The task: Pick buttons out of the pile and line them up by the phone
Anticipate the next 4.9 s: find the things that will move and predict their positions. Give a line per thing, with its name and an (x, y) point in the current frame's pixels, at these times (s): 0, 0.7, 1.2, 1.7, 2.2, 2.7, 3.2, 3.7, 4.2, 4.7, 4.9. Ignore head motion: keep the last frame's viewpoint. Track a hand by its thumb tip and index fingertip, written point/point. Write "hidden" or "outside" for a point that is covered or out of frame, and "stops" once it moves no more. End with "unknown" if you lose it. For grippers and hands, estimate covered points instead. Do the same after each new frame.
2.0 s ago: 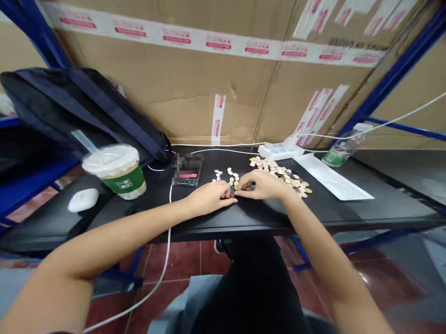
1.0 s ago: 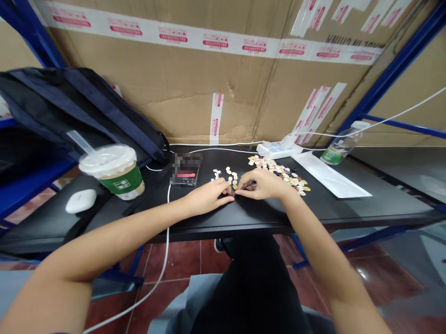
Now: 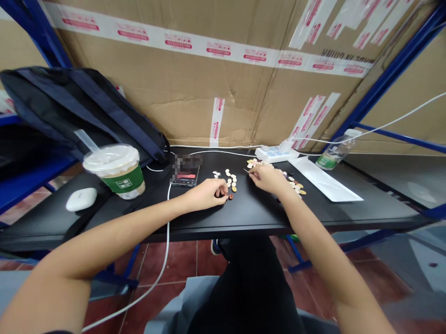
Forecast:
dark brown button: (231, 197) (229, 193) (231, 190) (240, 180) hidden hidden hidden hidden hidden hidden hidden
yellow button: (234, 189) (234, 189) (234, 189) (234, 189) (234, 190) (232, 192) (231, 191) (232, 191) (231, 192) (231, 189) (241, 183)
left hand: (227, 198)/(227, 196) (228, 195)/(229, 194) (232, 192)/(229, 191) (225, 186)/(227, 185) (228, 194)/(228, 192) (228, 195)/(227, 193) (230, 192)/(228, 191) (231, 192)/(229, 191) (231, 192)/(230, 190) (231, 190)/(230, 187) (220, 184)/(222, 185)
right hand: (252, 175)/(249, 176) (233, 197)/(231, 196) (233, 196)/(228, 191) (243, 184)/(242, 182) (238, 193)/(232, 191) (235, 197)/(228, 195) (235, 196)/(229, 193) (235, 196)/(230, 192) (234, 196)/(229, 193) (237, 194)/(232, 192) (245, 186)/(244, 187)

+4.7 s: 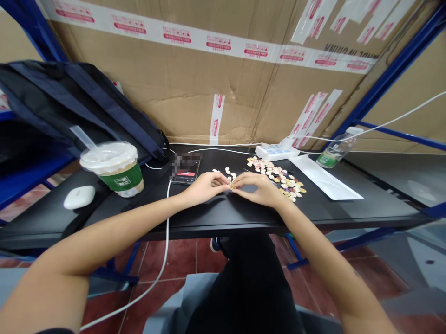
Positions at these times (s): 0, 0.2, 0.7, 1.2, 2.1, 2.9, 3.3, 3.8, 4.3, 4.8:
yellow button: (231, 187) (241, 181) hidden hidden hidden hidden hidden hidden hidden hidden
left hand: (230, 188)/(230, 185) (219, 183)/(222, 183) (225, 193)/(224, 191) (230, 189)/(227, 188) (233, 189)/(230, 187) (222, 187)/(224, 186) (223, 190)/(223, 190) (225, 192)/(227, 188) (227, 193)/(228, 186) (229, 192)/(227, 182)
right hand: (236, 192)/(232, 190) (244, 184)/(244, 185) (236, 190)/(234, 189) (235, 192)/(228, 188) (235, 193)/(230, 192) (248, 182)/(245, 181) (247, 179)/(242, 178) (233, 193)/(229, 194) stops

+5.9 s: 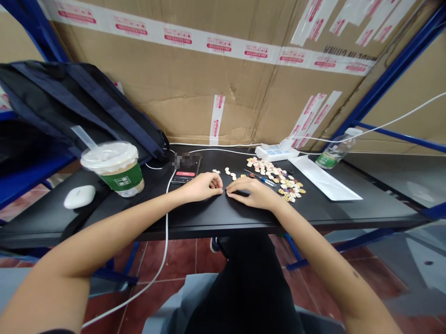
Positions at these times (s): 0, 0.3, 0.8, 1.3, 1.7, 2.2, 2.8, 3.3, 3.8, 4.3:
white button: (226, 190) (227, 189) (227, 188) (227, 187) (228, 188) (229, 190) (238, 186) hidden hidden hidden
pale pink button: (234, 178) (234, 178) (234, 178) (234, 178) (234, 178) (234, 178) (234, 178) (228, 189) stops
left hand: (224, 192)/(222, 190) (226, 191)/(225, 190) (227, 191)/(226, 190) (227, 190)/(227, 189) (229, 190)/(229, 188) (232, 190)/(229, 189) (220, 185)/(222, 185) (224, 192)/(226, 186) (228, 192)/(228, 185) (229, 190)/(229, 184)
right hand: (232, 196)/(226, 197) (232, 194)/(226, 194) (232, 193)/(228, 193) (232, 191)/(229, 192) (232, 192)/(229, 192) (233, 195)/(231, 194) (241, 184)/(237, 183) (233, 195)/(229, 195) stops

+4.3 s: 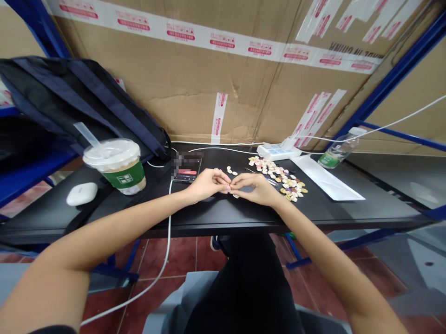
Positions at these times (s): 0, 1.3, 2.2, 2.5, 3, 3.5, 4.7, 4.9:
white patterned button: (235, 173) (232, 187) (231, 186) (231, 186) (232, 186) hidden hidden hidden
cream button: (230, 172) (230, 172) (230, 172) (230, 172) (230, 172) (230, 172) (230, 187) (231, 186)
right hand: (232, 193)/(231, 193) (236, 189)/(231, 192) (234, 190)/(228, 188) (233, 190)/(228, 187) (234, 189)/(231, 187) (237, 185)/(232, 177) (234, 191)/(226, 189) (235, 190)/(227, 188)

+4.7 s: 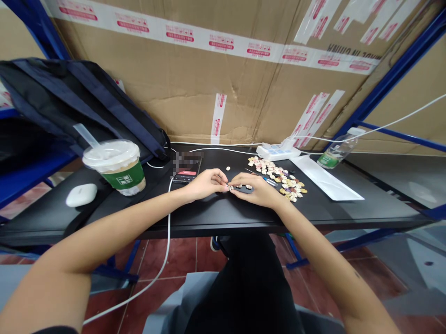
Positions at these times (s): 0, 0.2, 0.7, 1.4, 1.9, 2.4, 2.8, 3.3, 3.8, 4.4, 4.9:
cream button: (228, 168) (228, 168) (228, 168) (228, 168) (228, 168) (228, 168) (228, 173) (231, 183) (227, 185) (225, 186) (224, 181)
left hand: (229, 190)/(226, 183) (230, 191)/(227, 184) (231, 190)/(227, 183) (231, 187)/(230, 182) (222, 177)/(225, 169) (223, 188)/(223, 190) (224, 188)/(226, 191) (226, 188)/(226, 190) (229, 188)/(228, 190) (228, 187)/(223, 191) (224, 183)/(228, 180)
right hand: (234, 192)/(226, 189) (234, 191)/(227, 188) (234, 191)/(227, 188) (233, 190)/(229, 187) (234, 189)/(232, 191) (233, 171)/(229, 168) (230, 175)/(226, 172) (235, 188)/(228, 184) (233, 189)/(225, 185) (243, 176)/(236, 172) (257, 174)/(255, 176)

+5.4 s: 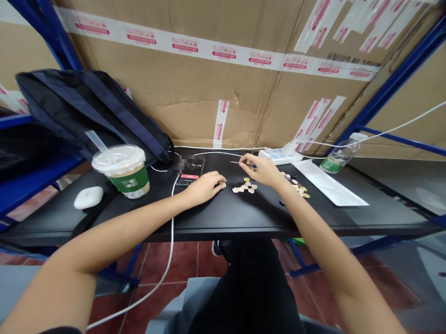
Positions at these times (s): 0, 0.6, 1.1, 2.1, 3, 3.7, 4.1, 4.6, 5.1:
thin metal tool: (242, 164) (241, 182) (238, 184) (238, 185) hidden (243, 184) (242, 183) (241, 183) (255, 180)
left hand: (225, 186)/(228, 184) (226, 186)/(226, 187) (226, 188)/(227, 188) (223, 190)/(227, 188) (219, 177)/(225, 178) (231, 189)/(231, 189) (230, 188)/(231, 189) (226, 187)/(229, 188) (224, 182)/(227, 183)
right hand: (243, 165)/(241, 165) (237, 184)/(233, 185) (234, 185)/(233, 186) (234, 186)/(233, 186) (240, 174)/(239, 175) (239, 184)/(237, 185) (238, 184)/(236, 185) (237, 183)/(236, 184) (249, 183)/(249, 184)

